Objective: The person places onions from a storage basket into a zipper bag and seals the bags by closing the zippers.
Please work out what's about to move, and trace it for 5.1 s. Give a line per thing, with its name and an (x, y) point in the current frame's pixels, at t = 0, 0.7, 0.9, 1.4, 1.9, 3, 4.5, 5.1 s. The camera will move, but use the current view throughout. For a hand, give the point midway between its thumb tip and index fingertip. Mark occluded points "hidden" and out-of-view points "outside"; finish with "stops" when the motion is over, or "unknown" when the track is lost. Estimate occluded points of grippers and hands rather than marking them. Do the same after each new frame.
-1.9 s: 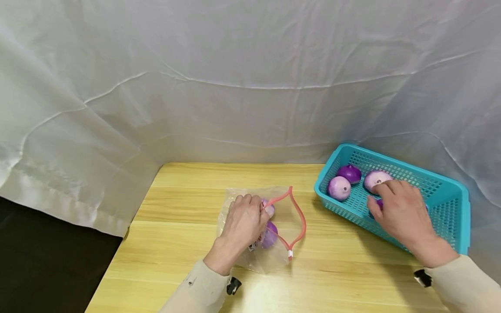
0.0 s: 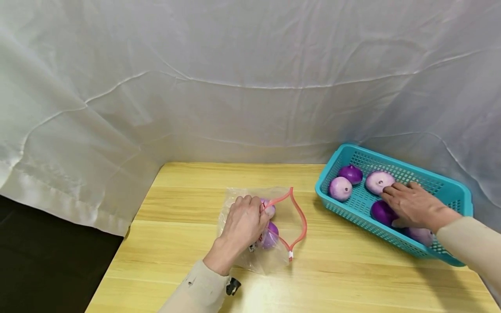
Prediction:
dark purple onion: (384, 212) (382, 207) (381, 205) (380, 201) (379, 197) (379, 179) (382, 172) (379, 170)
right hand: (387, 209) (388, 208) (388, 206) (386, 202) (382, 197) (380, 179) (383, 175) (376, 171)

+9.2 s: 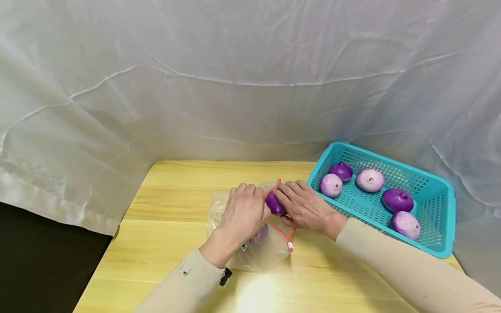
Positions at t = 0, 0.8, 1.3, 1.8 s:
right hand: (279, 203) (279, 202) (290, 197) (318, 183)

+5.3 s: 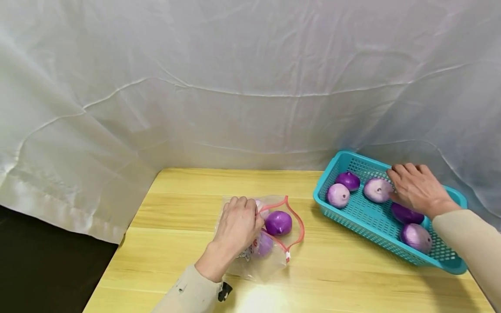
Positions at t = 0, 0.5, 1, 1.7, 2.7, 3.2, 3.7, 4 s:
pale lilac onion: (377, 190) (377, 190) (375, 190) (374, 190) (377, 184) (379, 179) (370, 173) (366, 172)
right hand: (391, 185) (386, 187) (383, 189) (380, 191) (384, 187) (386, 181) (378, 176) (374, 175)

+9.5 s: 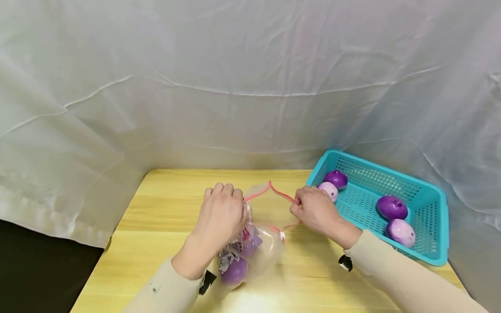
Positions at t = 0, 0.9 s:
right hand: (297, 207) (320, 195)

